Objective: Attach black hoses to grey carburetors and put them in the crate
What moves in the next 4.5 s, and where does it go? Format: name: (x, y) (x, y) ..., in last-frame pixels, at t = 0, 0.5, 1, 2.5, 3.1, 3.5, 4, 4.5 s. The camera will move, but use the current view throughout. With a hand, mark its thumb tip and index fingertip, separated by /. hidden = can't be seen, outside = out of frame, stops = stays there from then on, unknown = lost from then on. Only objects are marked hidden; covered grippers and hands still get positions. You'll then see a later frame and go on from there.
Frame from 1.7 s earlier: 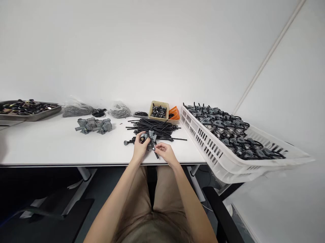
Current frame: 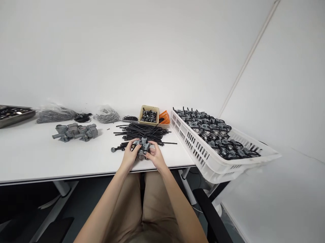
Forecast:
grey carburetor: (88, 132) (88, 132) (88, 132) (88, 132) (88, 132) (88, 132) (86, 135) (105, 144)
small round metal cap: (113, 149) (113, 149) (113, 149) (113, 149) (113, 149) (113, 150) (130, 147) (153, 148)
right hand: (142, 154)/(148, 142) (147, 155)/(154, 140) unknown

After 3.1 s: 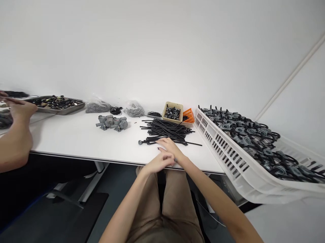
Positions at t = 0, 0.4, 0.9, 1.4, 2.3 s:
grey carburetor: (120, 124) (120, 124) (119, 126) (134, 137) (174, 146)
small round metal cap: (140, 142) (140, 143) (156, 143) (179, 147) hidden
left hand: (177, 164)/(172, 169) (148, 153)/(151, 155) (114, 129)/(109, 129) (130, 135)/(127, 138) (178, 151)/(174, 143)
right hand: (161, 147)/(157, 142) (142, 146)/(140, 141) (157, 145)/(156, 142) (178, 149)/(178, 146) (183, 146)/(182, 141)

